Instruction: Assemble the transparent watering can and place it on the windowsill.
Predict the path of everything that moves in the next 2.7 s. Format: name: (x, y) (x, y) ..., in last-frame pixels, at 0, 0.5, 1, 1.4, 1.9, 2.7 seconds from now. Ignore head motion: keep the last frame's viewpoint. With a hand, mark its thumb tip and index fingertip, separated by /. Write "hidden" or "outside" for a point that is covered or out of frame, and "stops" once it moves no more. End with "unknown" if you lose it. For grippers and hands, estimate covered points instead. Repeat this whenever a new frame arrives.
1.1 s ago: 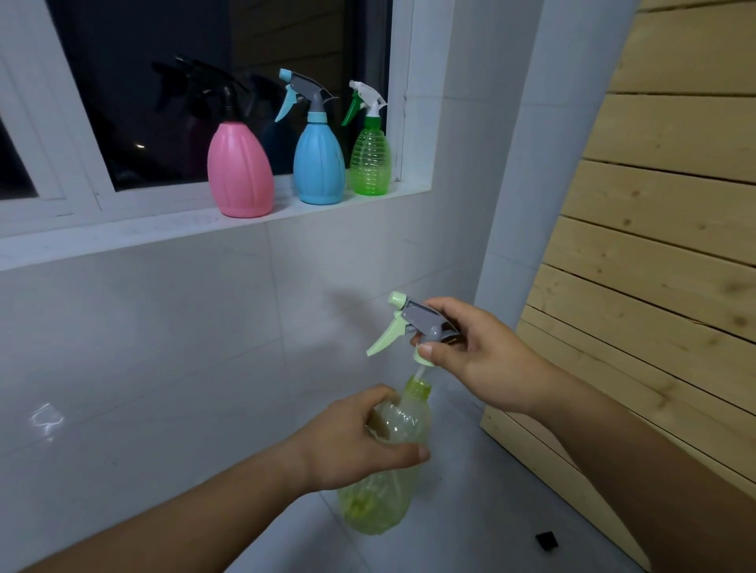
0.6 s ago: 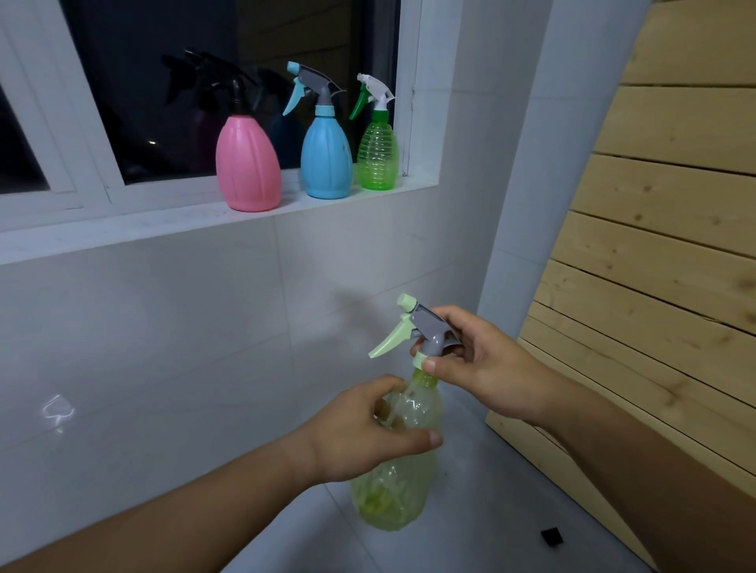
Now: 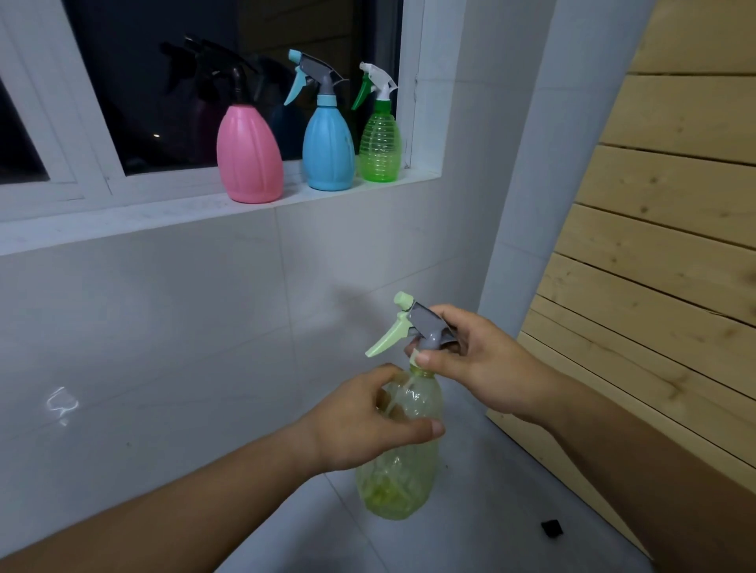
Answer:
transparent yellow-green spray bottle body: (402, 451) (401, 458) (398, 453) (399, 431) (327, 323) (146, 151)
grey and light green trigger spray head: (423, 323) (426, 328) (420, 331) (416, 312) (306, 205) (91, 16)
left hand: (442, 425)/(425, 395) (442, 431)/(430, 396) (440, 434)/(422, 398) (437, 411)/(418, 377) (338, 301)/(315, 274) (151, 136)/(139, 121)
right hand: (414, 354)/(407, 329) (404, 356)/(402, 331) (412, 364)/(406, 347) (415, 342)/(418, 314) (355, 303)/(339, 278) (158, 126)/(162, 122)

